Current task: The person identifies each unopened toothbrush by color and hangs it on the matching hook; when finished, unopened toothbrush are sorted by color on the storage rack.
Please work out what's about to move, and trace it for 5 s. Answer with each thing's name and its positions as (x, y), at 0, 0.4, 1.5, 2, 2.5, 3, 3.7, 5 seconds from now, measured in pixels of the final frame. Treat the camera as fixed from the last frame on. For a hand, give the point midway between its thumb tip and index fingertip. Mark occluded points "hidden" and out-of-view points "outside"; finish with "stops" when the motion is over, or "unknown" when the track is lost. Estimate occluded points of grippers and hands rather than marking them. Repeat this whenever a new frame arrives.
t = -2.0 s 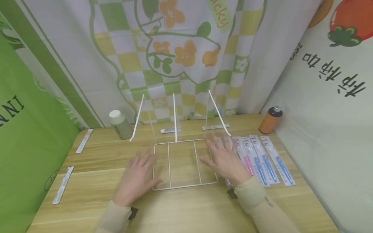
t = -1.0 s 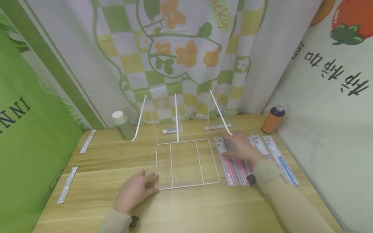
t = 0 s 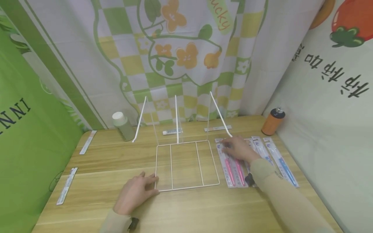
pink toothbrush in package: (226, 163) (226, 163) (226, 160) (224, 160) (216, 157) (204, 159) (192, 168) (182, 143)
right hand: (223, 146) (223, 146) (224, 141) (223, 140) (215, 139) (205, 144) (194, 156) (183, 134)

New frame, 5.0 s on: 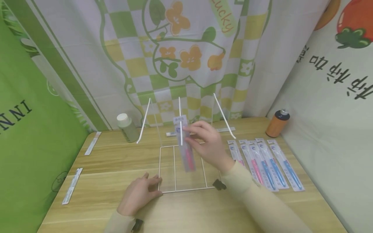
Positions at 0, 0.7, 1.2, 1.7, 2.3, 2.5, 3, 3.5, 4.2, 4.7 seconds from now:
pink toothbrush in package: (185, 144) (184, 126) (184, 122) (184, 121) (182, 118) stops
right hand: (187, 135) (186, 116) (185, 112) (185, 113) (189, 117) (197, 121) (226, 134) (235, 143) (236, 147) (235, 147)

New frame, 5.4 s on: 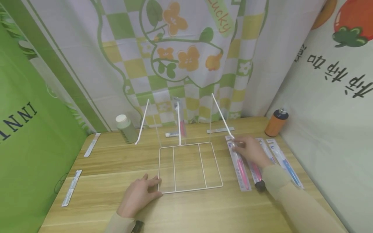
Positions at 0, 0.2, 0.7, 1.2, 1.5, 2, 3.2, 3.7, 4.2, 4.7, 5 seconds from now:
pink toothbrush in package: (238, 164) (236, 162) (222, 161) (203, 168) (194, 174) (187, 168) (182, 135) (182, 127) (182, 126) stops
right hand: (234, 144) (233, 141) (218, 142) (201, 153) (192, 159) (187, 157) (184, 125) (183, 118) (183, 117) (184, 117) (186, 120)

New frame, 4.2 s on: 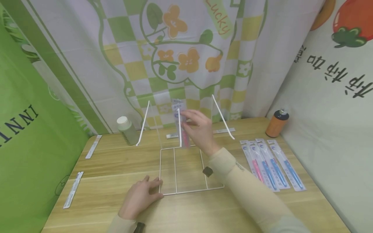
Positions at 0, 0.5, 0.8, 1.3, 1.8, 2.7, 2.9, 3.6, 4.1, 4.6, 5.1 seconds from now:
right hand: (184, 118) (185, 119) (187, 121) (214, 134) (238, 139) (248, 146) (248, 147) (247, 147) (247, 145) (247, 145) (244, 143)

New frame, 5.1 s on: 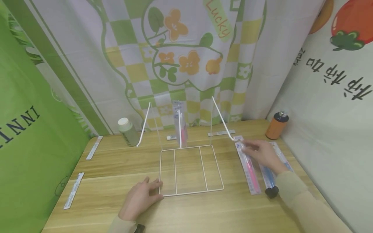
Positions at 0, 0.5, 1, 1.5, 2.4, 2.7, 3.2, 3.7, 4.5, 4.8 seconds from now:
pink toothbrush in package: (248, 166) (232, 166) (216, 169) (198, 172) (187, 166) (185, 156) (184, 142) (183, 135) (183, 134) (182, 132)
right hand: (244, 144) (230, 145) (214, 151) (198, 158) (187, 153) (186, 146) (186, 133) (184, 125) stops

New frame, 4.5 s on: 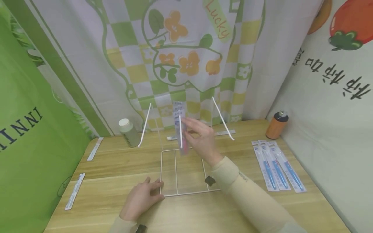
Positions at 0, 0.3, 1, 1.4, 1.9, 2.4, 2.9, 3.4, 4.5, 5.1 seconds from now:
right hand: (186, 126) (186, 127) (211, 139) (243, 139) (258, 142) (262, 142) (258, 146) (259, 147) (259, 146) (258, 141)

